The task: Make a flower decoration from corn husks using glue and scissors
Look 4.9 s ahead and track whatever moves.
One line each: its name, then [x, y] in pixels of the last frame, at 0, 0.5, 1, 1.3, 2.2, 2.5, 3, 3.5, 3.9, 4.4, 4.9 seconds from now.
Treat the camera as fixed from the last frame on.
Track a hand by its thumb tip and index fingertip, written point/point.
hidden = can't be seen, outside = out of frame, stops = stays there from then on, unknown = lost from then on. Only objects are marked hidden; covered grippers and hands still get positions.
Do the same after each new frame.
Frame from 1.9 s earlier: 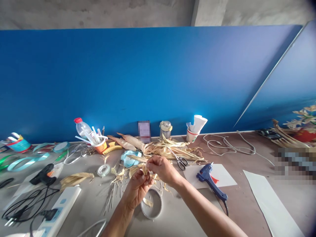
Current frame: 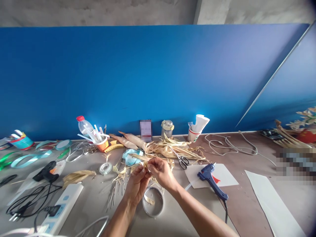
right hand: [147, 164]/[147, 166] [150, 165]/[149, 168] [149, 167]/[147, 167] [149, 167]/[148, 168] [150, 169]/[151, 169] [150, 169]/[151, 169] [154, 166]/[152, 163] [153, 141]/[149, 137] [152, 138]/[149, 133] [150, 167]/[147, 166] [152, 167]/[151, 169]

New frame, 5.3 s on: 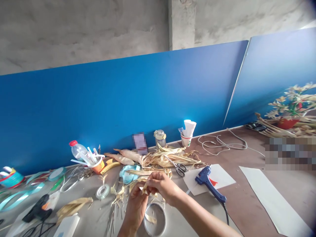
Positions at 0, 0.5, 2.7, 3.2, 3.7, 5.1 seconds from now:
small corn husk flower: [144, 189] [144, 186] [141, 183] [142, 186] [140, 186] [141, 183]
left hand: [148, 189]/[147, 188] [146, 188]/[147, 186] [142, 186]/[142, 183] unknown

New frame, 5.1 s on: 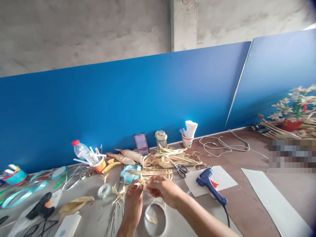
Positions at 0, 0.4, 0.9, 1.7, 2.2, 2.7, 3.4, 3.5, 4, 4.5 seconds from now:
left hand: [143, 184]/[143, 184] [140, 183]/[138, 183] [140, 184]/[138, 185] [146, 185]/[147, 183] [146, 188]/[146, 191] [145, 186]/[146, 191] [142, 184]/[141, 184] [141, 184]/[140, 184] [144, 186]/[143, 186] [145, 188]/[144, 188]
right hand: [148, 185]/[151, 189] [153, 181]/[153, 184] [152, 179]/[153, 183] [145, 187]/[145, 187] [143, 188]/[146, 189] [147, 188]/[144, 190] [154, 177]/[151, 169] [157, 174]/[154, 168] [160, 209]/[160, 216] unknown

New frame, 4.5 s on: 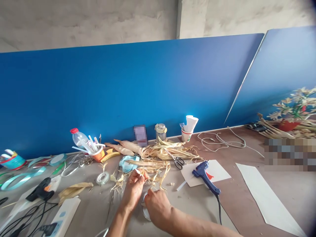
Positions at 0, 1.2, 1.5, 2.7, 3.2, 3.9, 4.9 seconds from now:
left hand: [144, 176]/[142, 177] [144, 174]/[145, 173] [145, 175]/[145, 171] [148, 181]/[148, 180] [141, 174]/[139, 176] [137, 173]/[136, 175] [144, 174]/[142, 175]

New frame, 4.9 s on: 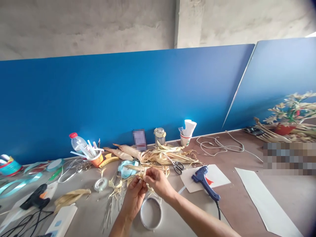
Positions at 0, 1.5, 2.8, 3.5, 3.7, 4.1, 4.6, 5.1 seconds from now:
blue hot glue gun: [203, 180] [201, 175] [153, 192] [153, 192] [153, 191] [154, 191] [154, 192] [155, 189]
right hand: [145, 178]/[145, 179] [203, 180]/[205, 179] [154, 207]/[153, 199] [154, 205]/[155, 199] [155, 205]/[155, 198] [155, 205]/[157, 200] [156, 206]/[157, 200] [157, 204]/[158, 200]

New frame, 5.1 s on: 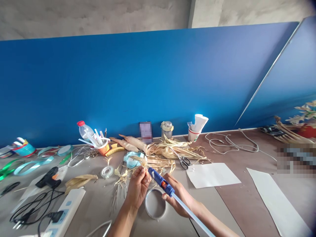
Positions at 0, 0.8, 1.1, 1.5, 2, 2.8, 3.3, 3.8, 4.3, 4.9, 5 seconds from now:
blue hot glue gun: [162, 183] [163, 184] [162, 186] [162, 185] [162, 188] [186, 177] [202, 181] [204, 184] stops
right hand: [165, 198]/[165, 193] [166, 199]/[164, 192] [163, 201]/[164, 194] [162, 198]/[163, 193] [163, 199]/[164, 195] [190, 184]/[188, 177] [205, 186]/[206, 180] [152, 170]/[149, 171] [150, 170]/[150, 171] [149, 171]/[148, 172] [150, 171]/[148, 173]

